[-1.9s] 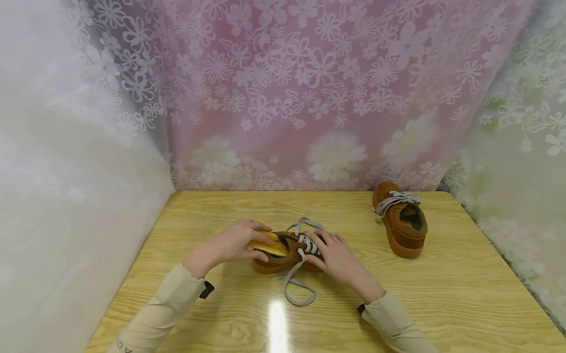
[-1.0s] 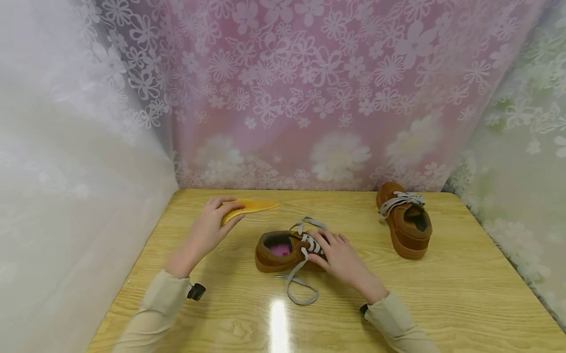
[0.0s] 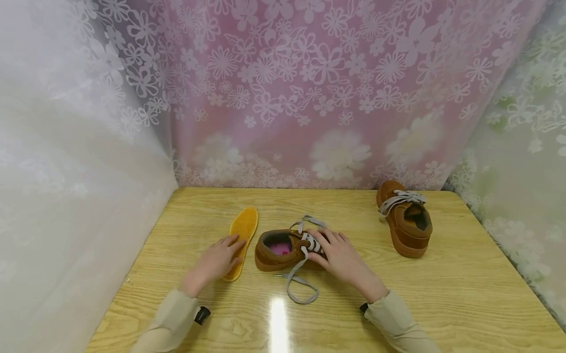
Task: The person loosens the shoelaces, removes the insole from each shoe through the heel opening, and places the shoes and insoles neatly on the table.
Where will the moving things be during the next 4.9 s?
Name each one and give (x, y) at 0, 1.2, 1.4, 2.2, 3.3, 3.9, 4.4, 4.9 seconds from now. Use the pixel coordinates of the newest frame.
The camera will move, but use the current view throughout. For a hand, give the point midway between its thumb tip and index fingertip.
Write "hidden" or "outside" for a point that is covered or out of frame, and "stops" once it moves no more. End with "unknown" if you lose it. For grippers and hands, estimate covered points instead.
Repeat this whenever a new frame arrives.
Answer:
yellow insole: (241, 243) (237, 225) stops
brown shoe with gray laces: (301, 249) (301, 249) (301, 249) (302, 249) (302, 249) (307, 253) stops
left hand: (249, 247) (244, 233) (249, 226) (309, 226) (305, 230) (304, 239) (304, 239) (298, 219)
right hand: (312, 242) (313, 242) (314, 242) (298, 291) (326, 258) (336, 245) (340, 238) (340, 239)

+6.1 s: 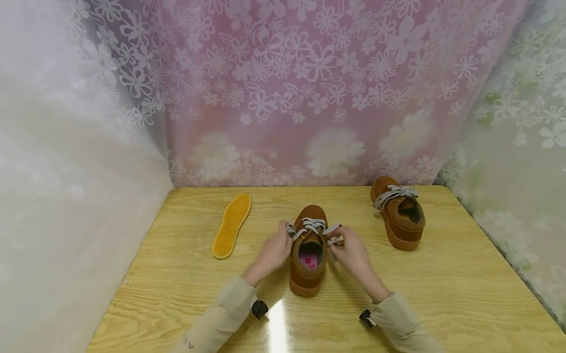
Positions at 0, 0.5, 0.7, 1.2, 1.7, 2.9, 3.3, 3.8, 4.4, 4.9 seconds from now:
brown shoe with gray laces: (309, 249) (308, 249) (308, 249) (319, 242) (341, 223) (347, 210) stops
left hand: (296, 230) (301, 240) (307, 248) (322, 249) (348, 229) (337, 205) (340, 210) (349, 201) (382, 217) (414, 235)
right hand: (336, 242) (330, 244) (330, 244) (340, 236) (363, 217) (373, 203) (386, 203) (419, 193) (420, 202) (422, 211)

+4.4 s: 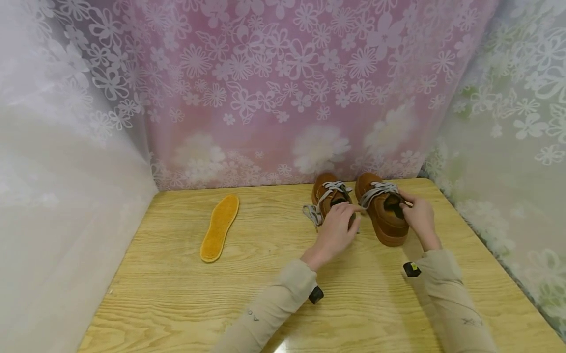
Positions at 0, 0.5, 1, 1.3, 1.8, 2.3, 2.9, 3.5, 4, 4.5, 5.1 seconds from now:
brown shoe with gray laces: (383, 208) (382, 214) (381, 218) (381, 223) (378, 235) (375, 244) (367, 252) (360, 257) (353, 263) (329, 265) (304, 258)
left hand: (368, 213) (399, 229) (396, 233) (395, 239) (385, 253) (373, 262) (351, 261) (345, 251) (338, 260) (313, 260) (286, 254)
right hand: (404, 197) (407, 205) (405, 209) (410, 204) (406, 198) (398, 203) (402, 219) (401, 230) (394, 241) (374, 248) (350, 253)

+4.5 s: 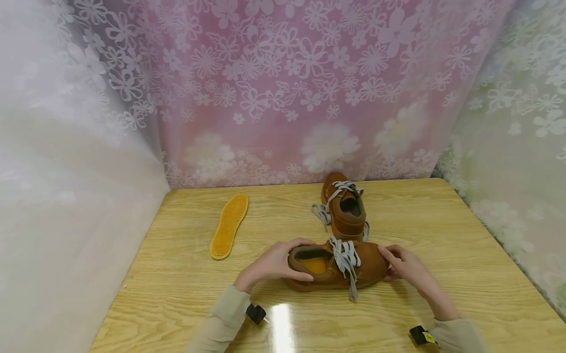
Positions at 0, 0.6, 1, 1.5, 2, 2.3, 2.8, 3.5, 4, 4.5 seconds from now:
brown shoe with gray laces: (338, 265) (312, 258) (297, 254) (291, 251) (289, 250) (290, 246) stops
left hand: (321, 259) (294, 253) (279, 249) (272, 244) (268, 230) (269, 225) (270, 221) (293, 229) (293, 236) (289, 231)
right hand: (384, 249) (360, 253) (345, 251) (339, 248) (317, 245) (315, 243) (315, 235) (305, 233) (305, 233) unknown

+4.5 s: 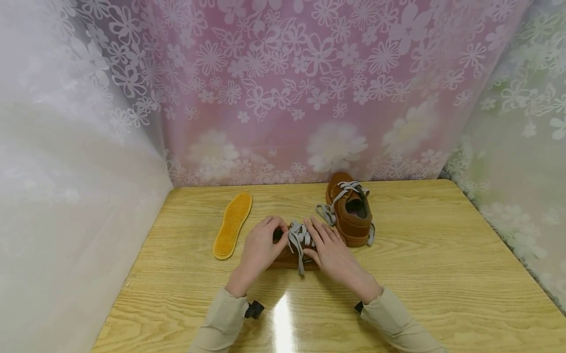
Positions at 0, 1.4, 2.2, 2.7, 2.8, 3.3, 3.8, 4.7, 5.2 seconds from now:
left hand: (294, 232) (297, 232) (287, 223) (296, 232) (296, 230) (275, 211) (300, 230) (285, 227) (289, 212)

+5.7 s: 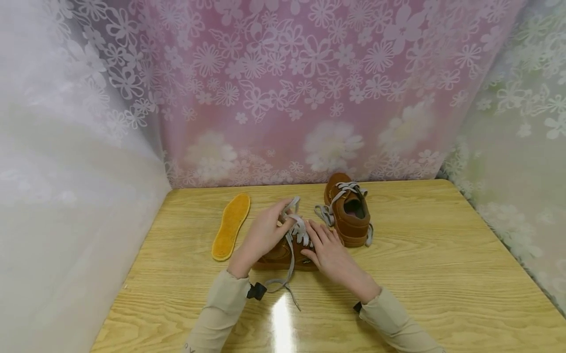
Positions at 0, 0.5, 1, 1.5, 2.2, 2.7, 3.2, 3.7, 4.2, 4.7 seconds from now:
left hand: (302, 209) (298, 202) (296, 230) (297, 232) (292, 221) (298, 216) (287, 215) (291, 215) (296, 230) (295, 210)

